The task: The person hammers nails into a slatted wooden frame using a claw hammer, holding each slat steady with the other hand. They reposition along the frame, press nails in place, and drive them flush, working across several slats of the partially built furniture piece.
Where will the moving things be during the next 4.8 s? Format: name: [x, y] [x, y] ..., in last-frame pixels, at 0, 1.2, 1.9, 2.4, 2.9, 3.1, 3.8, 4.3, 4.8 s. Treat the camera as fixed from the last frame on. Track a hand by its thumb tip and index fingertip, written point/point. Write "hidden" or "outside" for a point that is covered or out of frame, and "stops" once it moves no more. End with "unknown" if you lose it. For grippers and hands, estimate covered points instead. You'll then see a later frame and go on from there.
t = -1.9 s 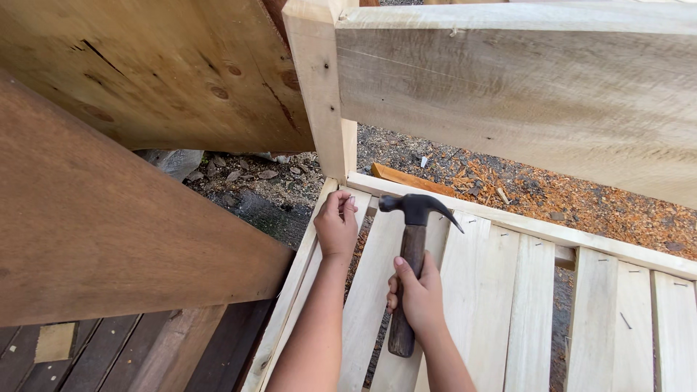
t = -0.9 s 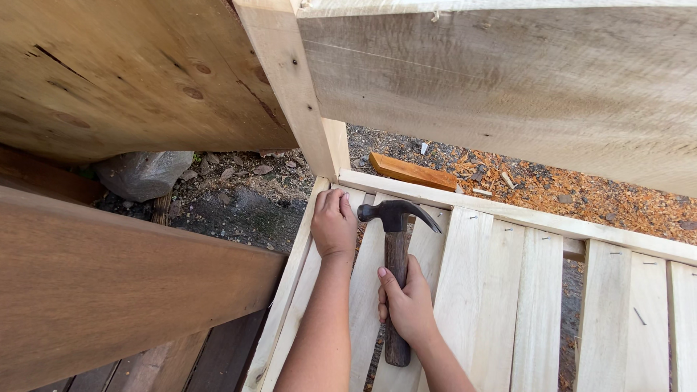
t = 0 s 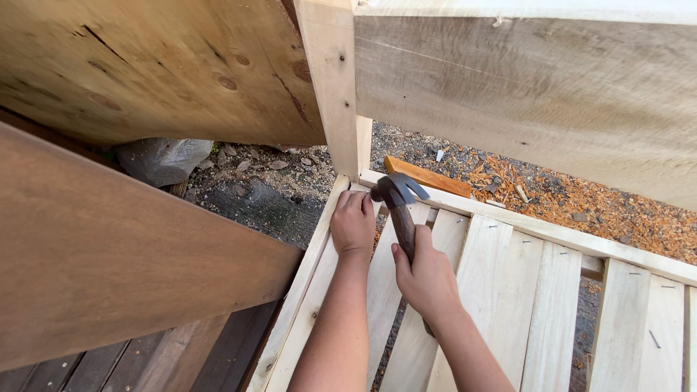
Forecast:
claw hammer with dark wooden handle: [405, 234] [423, 213] [398, 223] [401, 216] [406, 212] [409, 209] [395, 216] [393, 220] [416, 227]
left hand: [367, 194]/[366, 191] [369, 238]/[363, 215] [370, 244]/[373, 229] [369, 241]/[373, 227] [372, 243]/[375, 228] [373, 242]/[374, 228] [372, 244]/[373, 232] [359, 267]/[360, 239] [360, 266]/[363, 239]
right hand: [397, 248]/[413, 242] [410, 234]/[426, 224] [387, 231]/[405, 224] [390, 229]/[408, 222] [396, 223]/[415, 222] [398, 224]/[418, 215] [392, 233]/[409, 225] [390, 237]/[405, 231] [409, 247]/[415, 242]

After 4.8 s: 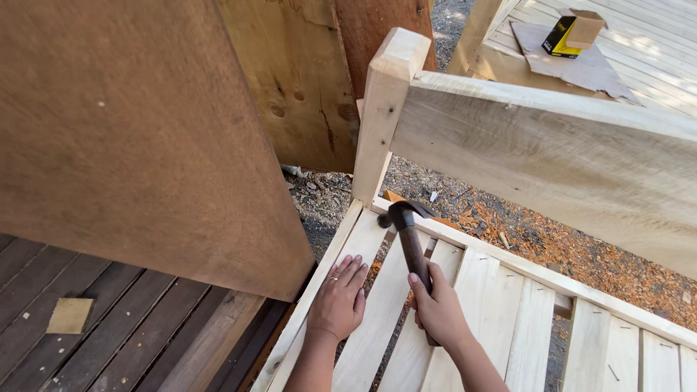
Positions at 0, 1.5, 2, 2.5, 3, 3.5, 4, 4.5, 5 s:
claw hammer with dark wooden handle: [415, 259] [571, 342] outside [625, 367] [477, 288] [458, 288] [449, 272] [439, 264] [437, 255]
small steel nail: [612, 371] hidden [610, 387] [485, 306] [387, 241] [393, 240] hidden hidden hidden
left hand: [360, 290]/[364, 266] [389, 301]/[390, 282] [596, 377]/[613, 378] [590, 363]/[596, 359] [394, 237]/[389, 236] [396, 237]/[394, 238] [396, 245]/[393, 246] [397, 245]/[395, 244] [381, 266]/[381, 258]
right hand: [408, 277]/[413, 273] [553, 361]/[557, 339] outside [599, 373]/[597, 362] [465, 301]/[463, 296] [445, 298]/[445, 294] [438, 271]/[442, 269] [433, 270]/[443, 266] [429, 259]/[439, 257]

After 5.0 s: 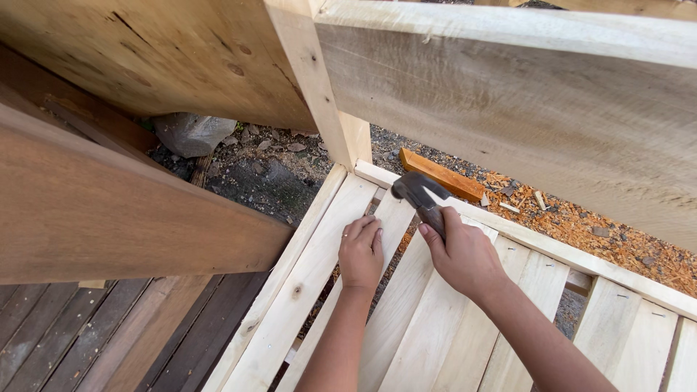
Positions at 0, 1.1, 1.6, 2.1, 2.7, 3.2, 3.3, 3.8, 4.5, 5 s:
claw hammer with dark wooden handle: [435, 222] [392, 273] [419, 277] [477, 287] [517, 290] [504, 276] [498, 277] [528, 305] [537, 313] [459, 225]
short scrap wood block: hidden outside outside [411, 281] [469, 292] [463, 293] [459, 292] [397, 260] [377, 267] [392, 258]
left hand: [378, 232]/[378, 223] [334, 358]/[333, 345] [338, 361]/[331, 347] [337, 212]/[340, 217] [464, 246]/[444, 252] [442, 244]/[460, 251] [439, 240]/[454, 247] [398, 216]/[419, 235] [387, 232]/[409, 238] [399, 234]/[411, 241]
right hand: [422, 227]/[438, 224] [373, 267]/[382, 274] [399, 269]/[408, 283] [453, 295]/[458, 274] [483, 300]/[493, 274] [471, 287]/[480, 261] [466, 283]/[473, 264] [500, 294]/[503, 293] [510, 307]/[509, 303] [446, 230]/[457, 216]

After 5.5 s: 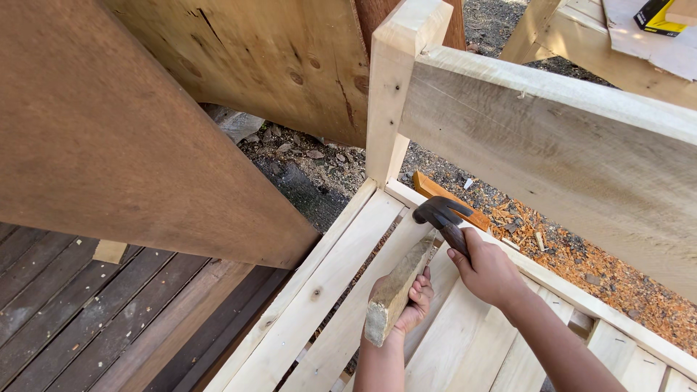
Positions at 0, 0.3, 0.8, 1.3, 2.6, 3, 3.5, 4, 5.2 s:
claw hammer with dark wooden handle: [455, 240] [463, 246] [479, 252] [476, 253] [455, 239] [455, 237] [453, 234] [452, 235] [441, 235]
short scrap wood block: [399, 286] [403, 288] [401, 276] [395, 275] [397, 280] [400, 281] [399, 277] [418, 289] [371, 319]
left hand: [408, 267]/[425, 269] [412, 270]/[428, 274] [412, 262]/[421, 265] [407, 259]/[421, 262] [409, 260]/[421, 261] [411, 262]/[422, 264] [412, 260]/[422, 260] [416, 264]/[431, 274] [396, 305]/[357, 285]
right hand: [452, 250]/[461, 240] [456, 256]/[467, 241] [468, 256]/[478, 255] [466, 258]/[477, 251] [451, 252]/[468, 248] [450, 247]/[469, 240] [450, 246]/[467, 243] [450, 247]/[465, 246] [439, 247]/[456, 245]

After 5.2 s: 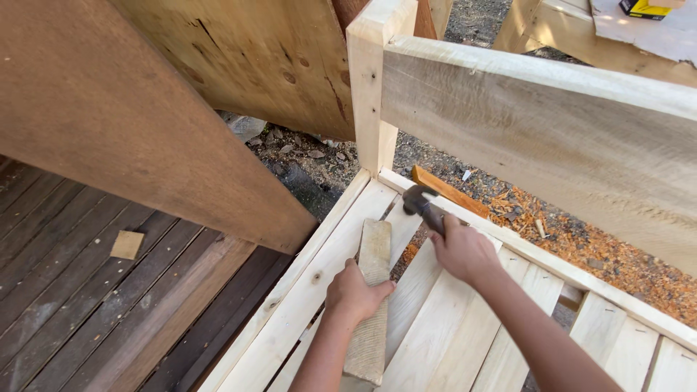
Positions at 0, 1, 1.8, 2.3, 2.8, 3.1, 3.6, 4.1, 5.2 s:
claw hammer with dark wooden handle: [435, 220] [395, 223] [385, 242] [487, 248] [452, 230] [452, 219] [454, 246] [513, 324] outside
short scrap wood block: [370, 302] [375, 297] [335, 337] [384, 334] [398, 341] [398, 342] [392, 352] [360, 321] [361, 316]
left hand: [393, 287]/[356, 271] [408, 305]/[363, 290] [365, 350]/[331, 320] [409, 334]/[368, 312] [423, 331]/[379, 318] [423, 326]/[379, 314] [421, 343]/[371, 317] [380, 323]/[357, 279] outside
right hand: [433, 231]/[449, 229] [381, 238]/[391, 228] [367, 257]/[372, 241] [469, 246]/[475, 247] [438, 223]/[457, 224] [436, 218]/[454, 220] [432, 241]/[454, 249] [494, 323]/[507, 328] outside

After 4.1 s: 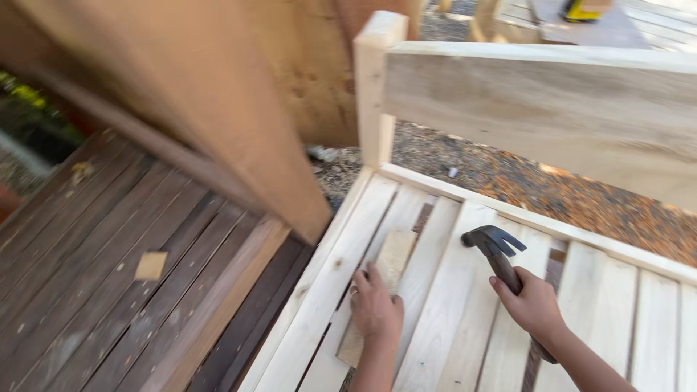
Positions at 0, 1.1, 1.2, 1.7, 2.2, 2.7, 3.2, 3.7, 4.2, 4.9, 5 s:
claw hammer with dark wooden handle: [507, 278] outside outside outside outside outside outside outside outside outside outside
small steel nail: hidden hidden hidden hidden hidden hidden hidden outside outside [647, 307] hidden
left hand: [394, 299]/[367, 263] outside/[514, 361] outside/[513, 358] outside/[519, 357] outside/[509, 355] [496, 373]/[485, 336] outside outside outside [656, 297]/[651, 294] [589, 254]/[586, 250]
right hand: [491, 279]/[504, 284] outside outside outside outside outside outside outside outside outside outside

